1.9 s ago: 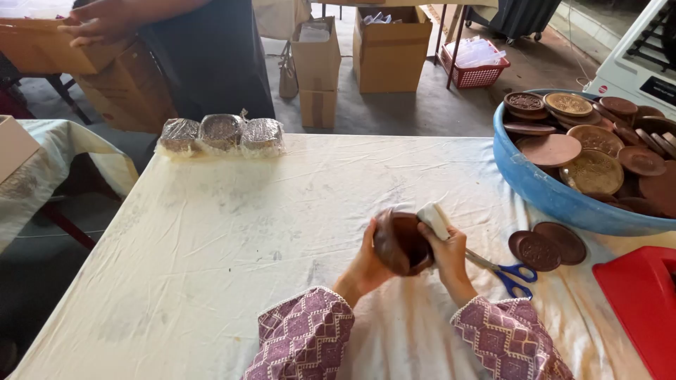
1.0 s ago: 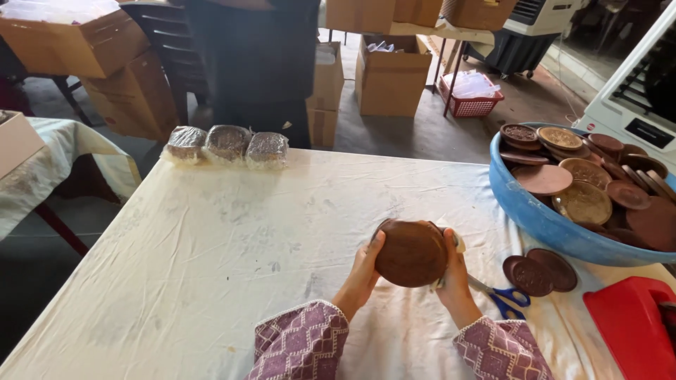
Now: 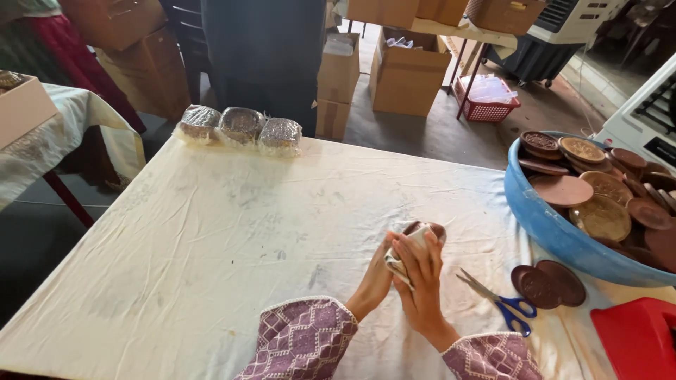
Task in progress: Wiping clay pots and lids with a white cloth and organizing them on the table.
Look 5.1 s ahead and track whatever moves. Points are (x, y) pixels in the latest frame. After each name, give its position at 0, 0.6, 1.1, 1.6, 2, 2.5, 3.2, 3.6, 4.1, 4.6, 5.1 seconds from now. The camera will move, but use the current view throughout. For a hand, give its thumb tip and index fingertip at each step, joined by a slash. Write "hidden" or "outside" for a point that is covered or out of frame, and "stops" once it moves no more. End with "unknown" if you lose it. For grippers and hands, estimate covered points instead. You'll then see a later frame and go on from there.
brown clay pot: (419, 245) (424, 254) (416, 246) (419, 251) (413, 255) (418, 249) (414, 251) (409, 251) (417, 257) (406, 262) (416, 260)
white cloth: (407, 256) outside (513, 209) (443, 232) (430, 241) (444, 236) outside (432, 238) (442, 241) (418, 241) (441, 246)
left hand: (390, 236)/(413, 239) (416, 245)/(414, 257) (404, 237)/(407, 248) (404, 239)/(410, 243) (402, 239)/(409, 242) (402, 238)/(407, 249) (390, 234)/(400, 240) (391, 237)/(400, 241) (402, 243)/(406, 241) (395, 241)/(405, 244) (399, 245)/(401, 239)
right hand: (394, 274)/(396, 243) outside (523, 203)/(514, 204) (441, 238)/(438, 223) (424, 247)/(422, 223) (444, 240)/(439, 225) outside (435, 244)/(440, 228) (440, 247)/(437, 231) (428, 254)/(426, 232) (448, 251)/(448, 231)

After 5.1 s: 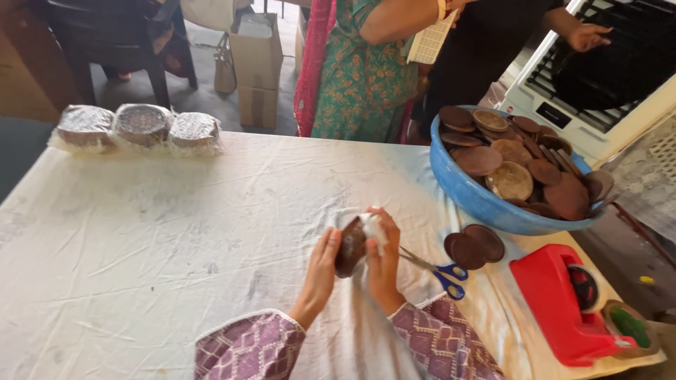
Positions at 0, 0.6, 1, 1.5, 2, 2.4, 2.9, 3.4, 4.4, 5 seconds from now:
brown clay pot: (352, 246) (344, 250) (346, 250) (344, 250) (350, 232) (351, 230) (350, 225) (344, 238) (343, 220) (344, 238)
white cloth: (373, 229) (354, 230) (360, 228) (354, 228) (340, 240) (336, 241) (340, 235) (367, 230) (333, 238) (379, 224)
left hand: (333, 234)/(335, 227) (330, 235)/(331, 227) (332, 233)/(339, 227) (331, 234)/(334, 228) (329, 234)/(331, 224) (328, 234)/(333, 224) (324, 233)/(329, 221) (323, 223)/(339, 224) (305, 221)/(330, 218) (312, 221)/(329, 223)
right hand: (379, 234)/(378, 213) (353, 247)/(347, 222) (355, 247)/(350, 221) (355, 243)/(352, 224) (344, 251)/(341, 225) (339, 250)/(333, 229) (342, 253)/(340, 229) (368, 239)/(379, 208) (333, 255)/(339, 215) (377, 228)/(387, 205)

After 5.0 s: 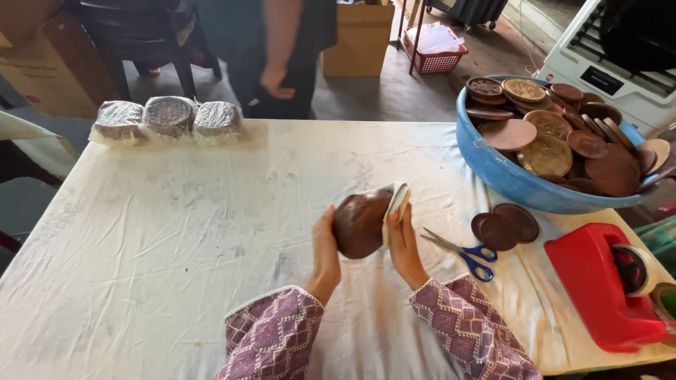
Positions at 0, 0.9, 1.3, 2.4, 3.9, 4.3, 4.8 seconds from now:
brown clay pot: (361, 224) (350, 215) (329, 220) (348, 218) (352, 236) (347, 233) (350, 226)
white cloth: (396, 208) (390, 218) (348, 238) (382, 227) (375, 220) (373, 221) (347, 250)
left hand: (329, 208)/(346, 210) (369, 223)/(323, 183) (298, 201)/(340, 207) (357, 216)/(322, 183) (355, 215)/(347, 188) (349, 209)/(341, 191) (351, 217)/(345, 198)
right hand: (393, 213)/(404, 189) (392, 224)/(375, 229) (349, 243)/(353, 223) (378, 234)/(366, 228) (376, 222)/(362, 224) (370, 223)/(374, 212) (365, 254)/(359, 248)

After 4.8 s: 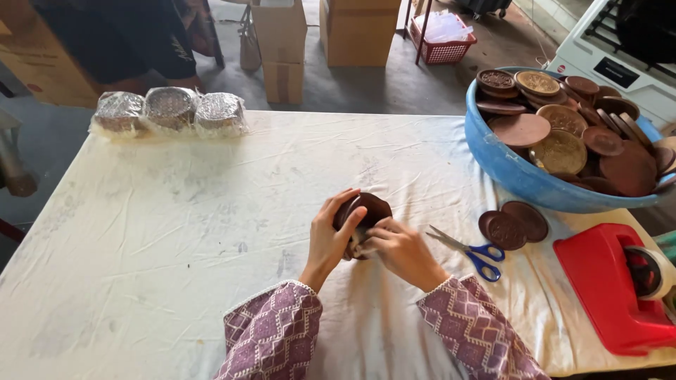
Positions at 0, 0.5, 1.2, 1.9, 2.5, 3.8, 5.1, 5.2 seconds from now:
white cloth: (357, 244) (375, 215) (360, 260) (362, 248) (361, 241) (380, 214) (359, 250) (359, 254)
left hand: (363, 211)/(357, 191) (368, 216)/(368, 200) (359, 211)/(361, 198) (358, 208)/(359, 195) stops
right hand: (375, 248)/(370, 242) (370, 232)/(369, 219) (363, 255)/(357, 255) (366, 246)/(357, 231) (359, 234)/(355, 220) (389, 214)/(382, 207) (359, 248)/(358, 236) (360, 246)/(357, 237)

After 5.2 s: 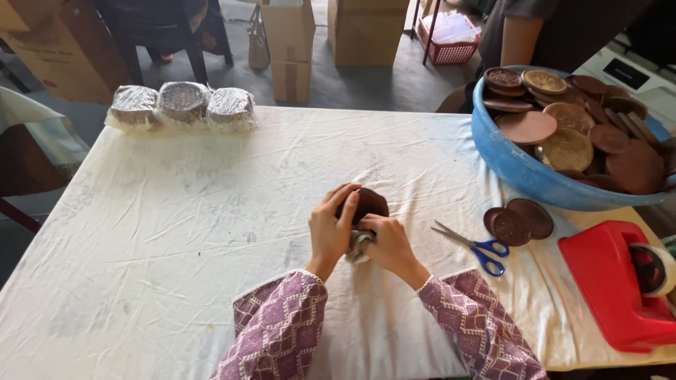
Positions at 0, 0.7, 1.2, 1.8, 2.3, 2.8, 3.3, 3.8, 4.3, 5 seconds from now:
brown clay pot: (363, 215) (357, 215) (360, 213) (368, 223) (356, 230) (362, 230) (357, 233) (374, 232) (365, 215) (357, 212)
white cloth: (359, 245) (431, 181) (349, 234) (343, 235) (355, 213) (382, 198) (368, 215) (403, 195) (401, 211) (371, 233)
left hand: (355, 193)/(359, 184) (372, 247)/(345, 224) (301, 202)/(335, 205) (330, 216)/(346, 212) (333, 211)/(345, 208) (336, 209)/(353, 210) (337, 210)/(355, 207) (346, 200)/(351, 217) (344, 195)/(380, 198) (350, 196)/(364, 193)
right hand: (360, 238)/(357, 228) (451, 177)/(442, 169) (361, 233)/(360, 212) (361, 214)/(368, 183) (363, 212)/(356, 187) (374, 207)/(380, 179) (363, 224)/(373, 192) (406, 188)/(391, 187) (403, 205)/(409, 194) (370, 241)/(365, 227)

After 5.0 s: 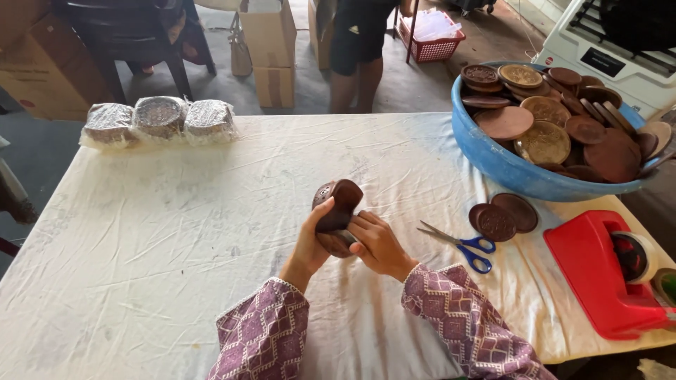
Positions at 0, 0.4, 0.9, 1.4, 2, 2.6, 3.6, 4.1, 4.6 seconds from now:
brown clay pot: (337, 216) (349, 221) (355, 224) (352, 225) (355, 224) (354, 223) (318, 207) stops
white cloth: (350, 236) (367, 225) (360, 208) (361, 247) (368, 236) (353, 212) (390, 200) (358, 211) (356, 209)
dark brown embossed clay lid: (495, 224) (495, 224) (495, 224) (495, 224) (495, 224) (495, 224) (495, 224) (500, 225) (527, 236)
left hand: (328, 201)/(343, 197) (345, 205)/(342, 182) (345, 204)/(364, 205) (353, 214)/(353, 184) (344, 209)/(349, 183) (341, 205)/(358, 195) (287, 192)/(271, 177) (354, 219)/(350, 223) (355, 219)/(349, 225)
right hand: (348, 245)/(345, 231) (389, 203)/(362, 200) (363, 216)/(361, 206) (358, 247)/(349, 236) (361, 220)/(357, 206) (365, 219)/(361, 209) (402, 190)/(395, 188) (473, 218)/(482, 196) (515, 206)/(518, 202)

